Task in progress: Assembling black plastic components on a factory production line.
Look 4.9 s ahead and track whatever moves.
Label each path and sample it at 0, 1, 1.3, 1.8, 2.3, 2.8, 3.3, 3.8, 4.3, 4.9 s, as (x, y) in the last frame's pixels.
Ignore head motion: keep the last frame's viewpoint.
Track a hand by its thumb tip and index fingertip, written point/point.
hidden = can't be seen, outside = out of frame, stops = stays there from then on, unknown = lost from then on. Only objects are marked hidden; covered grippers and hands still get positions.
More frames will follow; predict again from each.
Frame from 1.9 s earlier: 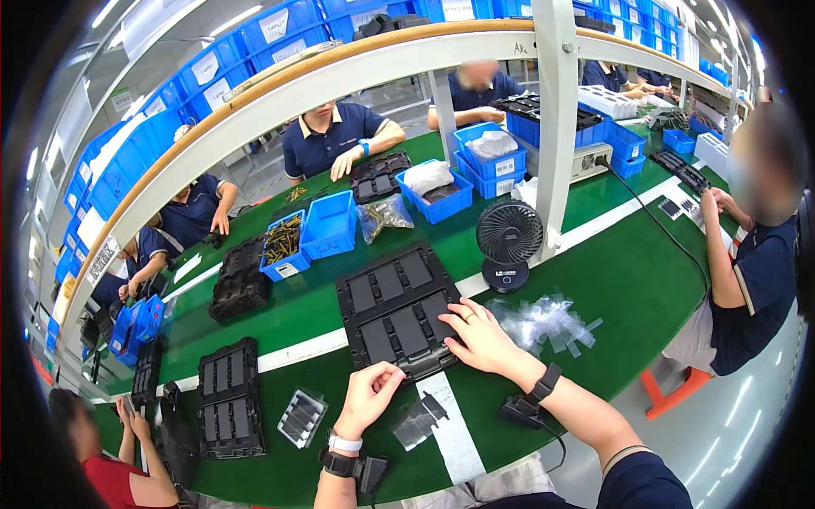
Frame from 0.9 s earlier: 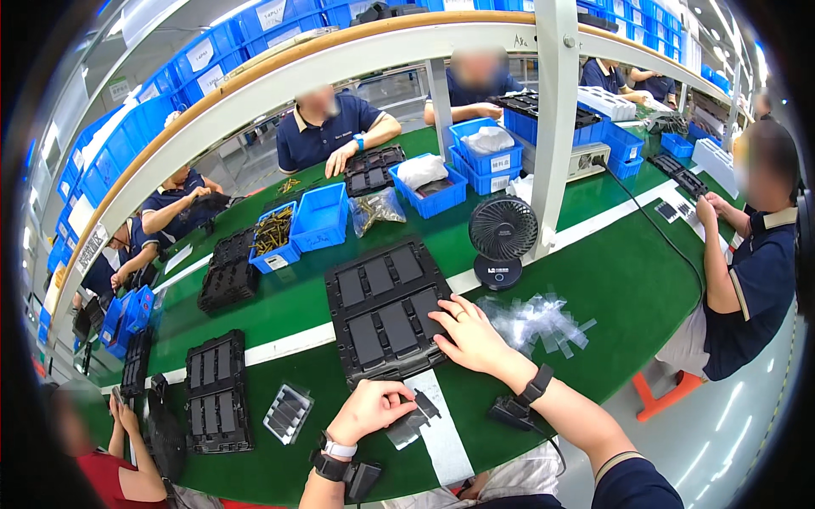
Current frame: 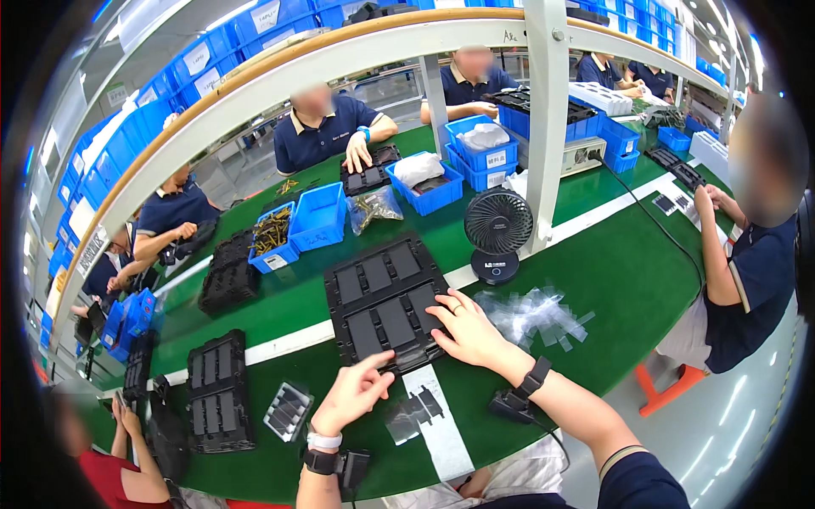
left hand: (392, 382)/(390, 352) (400, 386)/(399, 355) (403, 388)/(400, 356) (402, 386)/(400, 353) (401, 387)/(400, 356) (400, 387)/(398, 357) (402, 386)/(401, 357) (378, 362)/(364, 336) (389, 369)/(370, 338) (392, 372)/(352, 332)

